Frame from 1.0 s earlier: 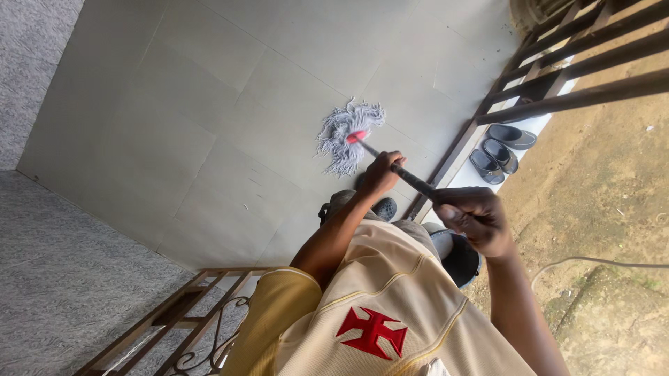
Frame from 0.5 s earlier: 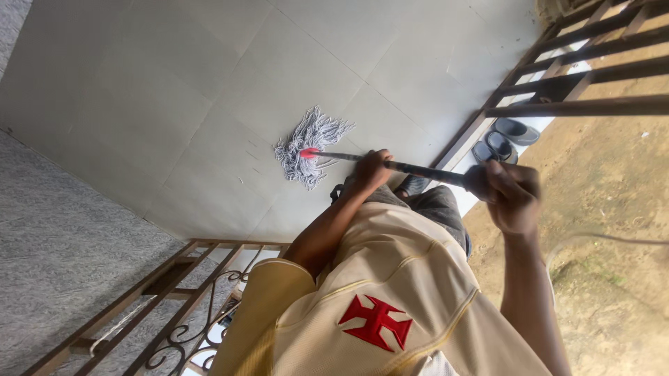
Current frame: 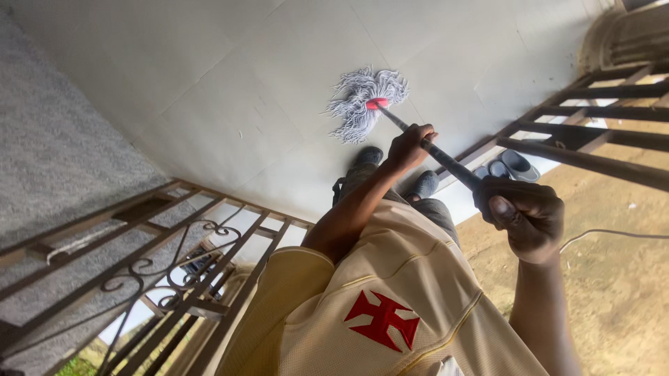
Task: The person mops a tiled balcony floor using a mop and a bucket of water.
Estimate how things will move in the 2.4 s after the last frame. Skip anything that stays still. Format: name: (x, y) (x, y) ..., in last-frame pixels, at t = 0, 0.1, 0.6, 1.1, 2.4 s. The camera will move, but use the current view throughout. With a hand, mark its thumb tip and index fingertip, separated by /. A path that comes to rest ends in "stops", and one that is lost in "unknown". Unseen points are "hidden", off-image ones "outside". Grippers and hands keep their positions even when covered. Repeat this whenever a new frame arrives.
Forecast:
string mop with red socket and dark handle: (401, 125) (397, 130) (384, 188) (439, 200) (379, 192)
left hand: (436, 133)/(429, 137) (434, 137)/(428, 140) (411, 179)/(406, 182) (458, 183)/(454, 185) (419, 173)/(416, 176)
right hand: (498, 195)/(490, 214) (511, 193)/(504, 217) (513, 227)/(521, 253) (524, 298)/(533, 309) (472, 269)/(478, 282)

